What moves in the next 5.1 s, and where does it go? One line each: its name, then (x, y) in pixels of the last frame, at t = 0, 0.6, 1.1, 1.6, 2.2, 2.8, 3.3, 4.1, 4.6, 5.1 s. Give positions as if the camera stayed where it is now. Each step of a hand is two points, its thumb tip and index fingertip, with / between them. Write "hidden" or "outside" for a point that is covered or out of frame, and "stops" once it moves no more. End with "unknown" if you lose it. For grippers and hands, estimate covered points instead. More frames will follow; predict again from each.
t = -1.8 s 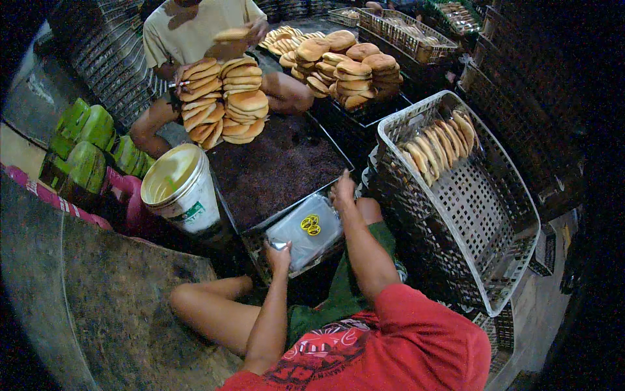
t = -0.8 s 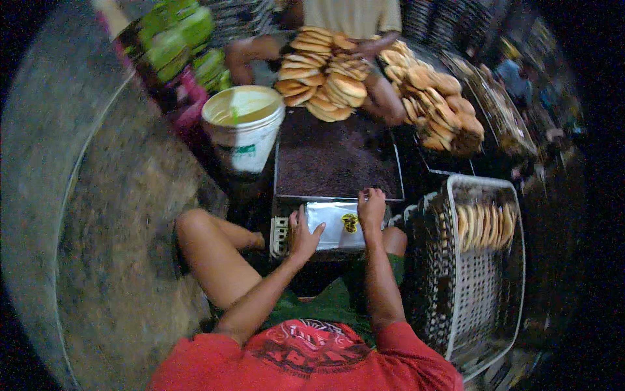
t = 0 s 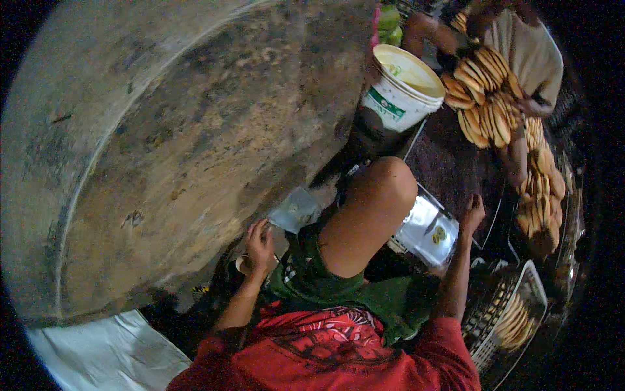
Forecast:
stack of clear plastic bags with yellow logos: (295, 209) (296, 208) (295, 207) (287, 179) (417, 200) (395, 218) (418, 225) (425, 228) (468, 210) (448, 221)
left hand: (269, 227)/(264, 219) (277, 213)/(276, 205) (281, 213)/(276, 211) (267, 179)/(260, 175) (434, 253)/(434, 245) (336, 171)/(366, 180) (400, 210)/(402, 203) (425, 208)/(417, 195) (464, 196)/(461, 196) (454, 207)/(443, 210)
right hand: (471, 195)/(473, 193) (470, 220)/(469, 219) (470, 222)/(469, 220) (468, 216)/(469, 213) (442, 229)/(431, 227) (438, 237)/(433, 230) (447, 246)/(444, 237) (442, 239)/(443, 238) (483, 229)/(473, 225) (459, 239)/(451, 237)

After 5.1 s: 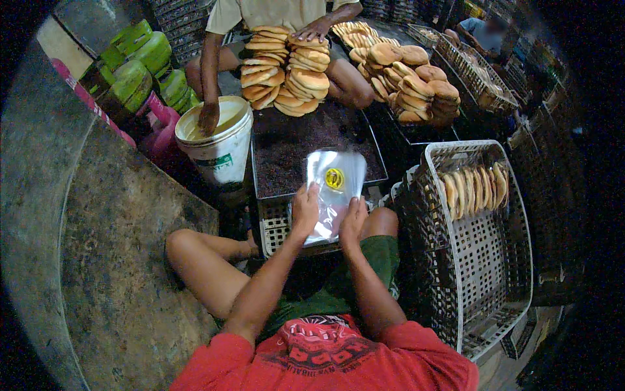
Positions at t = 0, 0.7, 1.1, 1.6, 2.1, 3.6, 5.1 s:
stack of clear plastic bags with yellow logos: (332, 194) (328, 218) (324, 220) stops
clear plastic bag with yellow logo: hidden hidden (329, 205) (328, 172) (287, 155) (228, 211) (270, 170)
golden filled bun: hidden hidden hidden hidden hidden (255, 169) (304, 193)
left hand: (318, 184)/(316, 193) (320, 213)/(314, 196) (312, 200)/(311, 195) (309, 176)/(305, 172) (286, 171)/(291, 176) (231, 218)/(239, 215) (280, 182)/(284, 178)
right hand: (351, 199)/(345, 203) (312, 240)/(307, 245) (309, 242)/(304, 249) (323, 236)/(319, 241) (342, 211)/(336, 211) (251, 157)/(266, 165) (324, 186)/(324, 179)

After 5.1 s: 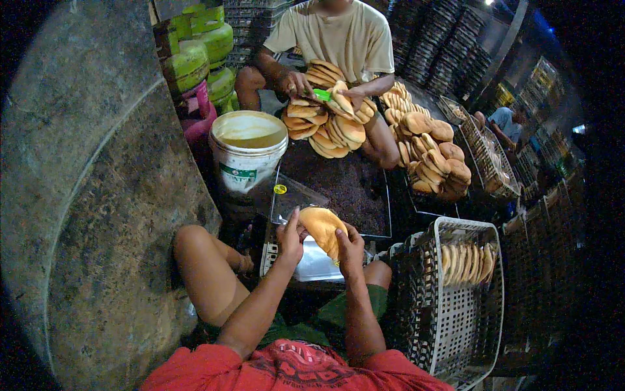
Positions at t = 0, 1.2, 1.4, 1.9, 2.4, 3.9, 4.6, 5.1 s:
clear plastic bag with yellow logo: (296, 200) (469, 289) hidden hidden hidden (445, 311) stops
golden filled bun: (323, 231) (467, 291) hidden hidden hidden (444, 316) stops
clear plastic bag with yellow logo: hidden (328, 258) (328, 250) (330, 233) (242, 174) (254, 186) (260, 196) (279, 185)
golden filled bun: hidden (284, 198) (284, 198) (284, 198) (283, 201) (311, 224) (318, 225) (324, 227)
left hand: (301, 214)/(304, 211) (308, 244)/(308, 233) (306, 238)/(306, 230) (310, 230)/(305, 234) (235, 197)/(239, 203) (266, 199)/(277, 200) (266, 204)/(282, 203) (302, 213)/(302, 207)
right hand: (340, 229)/(339, 223) (463, 299)/(474, 288) (437, 316)/(437, 315) (448, 301)/(452, 299) (276, 180)/(290, 183) (330, 233)/(331, 220) (336, 237)/(339, 225) (339, 238)/(341, 228)

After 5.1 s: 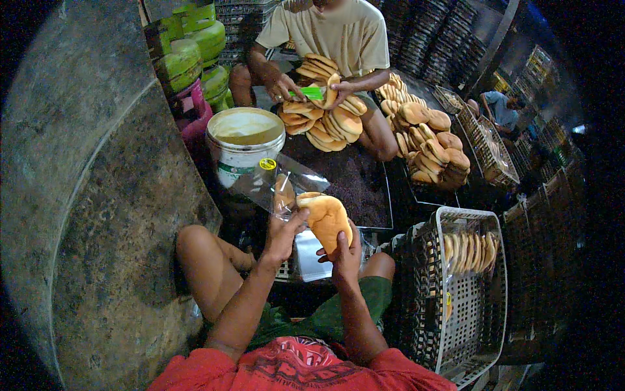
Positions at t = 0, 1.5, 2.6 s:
clear plastic bag with yellow logo: (278, 181) (311, 201) (445, 301)
golden filled bun: (326, 221) (312, 204) (447, 301)
clear plastic bag with yellow logo: hidden (342, 252) (331, 239)
left hand: (303, 208)/(303, 202) (324, 220)/(325, 218) (307, 227)/(303, 226)
right hand: (341, 232)/(343, 221) (352, 244)/(355, 238) (449, 302)/(455, 296)

